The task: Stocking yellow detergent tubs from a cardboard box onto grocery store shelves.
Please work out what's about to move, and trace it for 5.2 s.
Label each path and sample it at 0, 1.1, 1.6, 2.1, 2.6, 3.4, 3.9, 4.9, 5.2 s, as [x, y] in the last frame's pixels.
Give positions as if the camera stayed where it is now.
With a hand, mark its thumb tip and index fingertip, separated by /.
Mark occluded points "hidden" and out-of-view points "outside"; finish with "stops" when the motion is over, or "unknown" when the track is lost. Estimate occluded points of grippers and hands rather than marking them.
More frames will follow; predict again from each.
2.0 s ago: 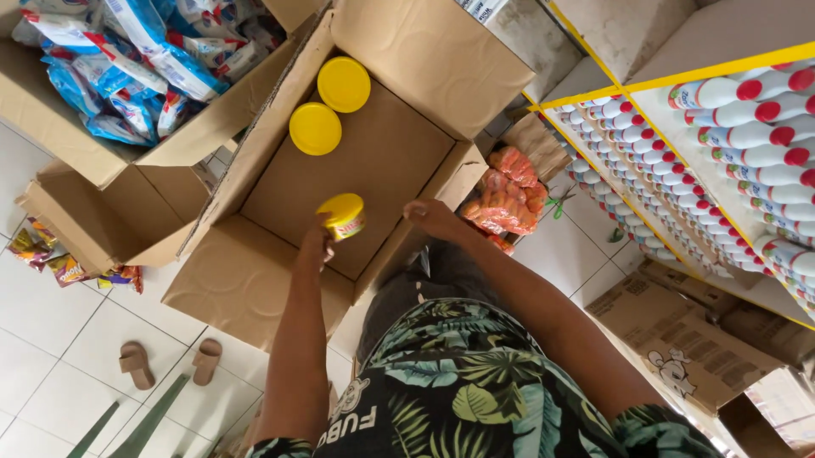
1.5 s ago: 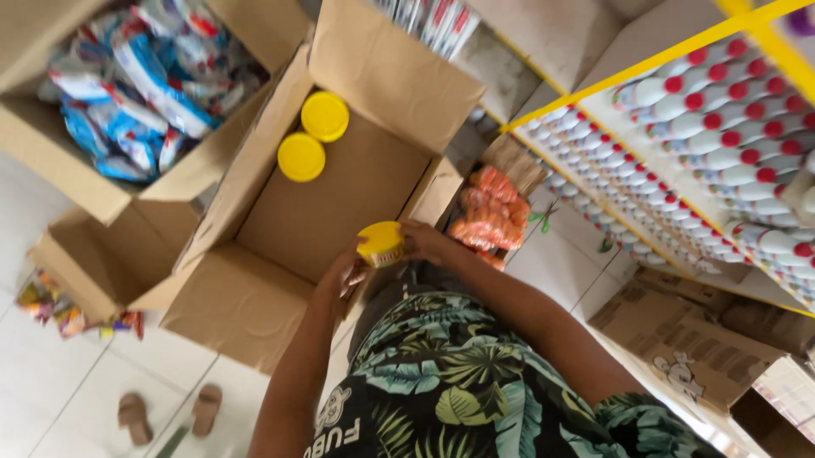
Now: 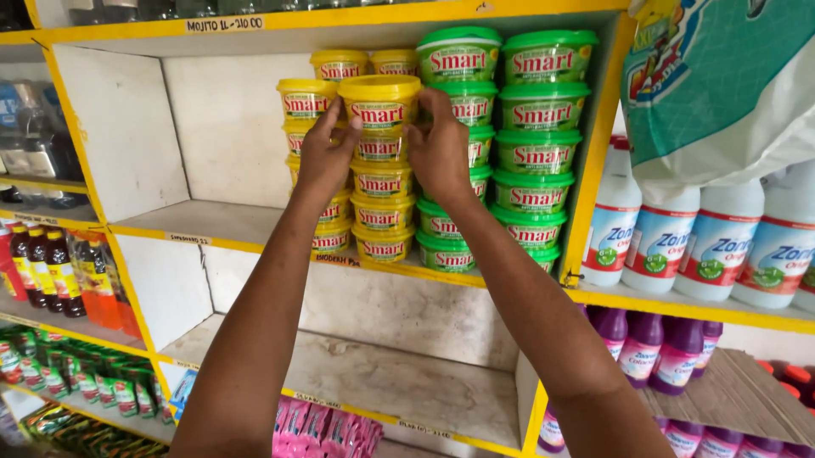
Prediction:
yellow Smart detergent tub: outside outside outside outside outside outside outside [331, 351] [375, 165]
left hand: [363, 120]/[340, 95] [354, 131]/[352, 120] [331, 414]/[336, 412] outside outside outside outside [314, 395]/[292, 343] [370, 217]/[337, 163]
right hand: [407, 127]/[420, 95] [411, 162]/[406, 129] [376, 437]/[375, 426] outside outside outside outside [379, 368]/[379, 328] [411, 198]/[422, 162]

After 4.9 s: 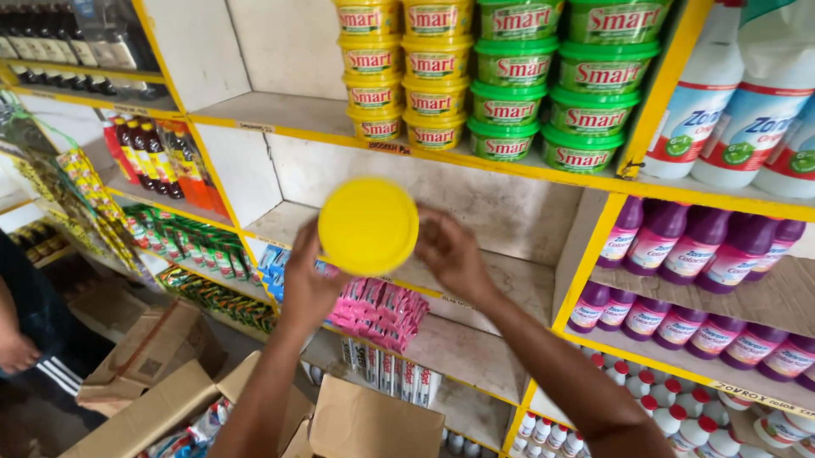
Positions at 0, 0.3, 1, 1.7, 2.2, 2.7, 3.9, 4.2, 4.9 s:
yellow Smart detergent tub: [368, 226] [412, 17] outside outside outside stops
left hand: [353, 263]/[331, 216] [404, 86]/[367, 18] outside outside outside [396, 130]/[390, 119] outside outside outside
right hand: [413, 246]/[414, 209] [452, 64]/[466, 15] outside outside outside unknown

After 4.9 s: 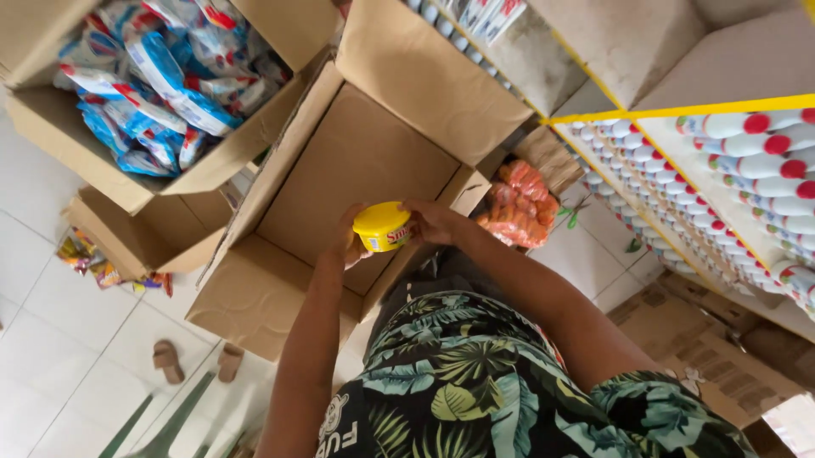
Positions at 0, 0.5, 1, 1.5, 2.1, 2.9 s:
yellow Smart detergent tub: [383, 226] [436, 85] hidden hidden hidden hidden
left hand: [367, 206]/[379, 217] [446, 148]/[394, 73] unknown
right hand: [400, 205]/[394, 214] [491, 105]/[489, 39] unknown

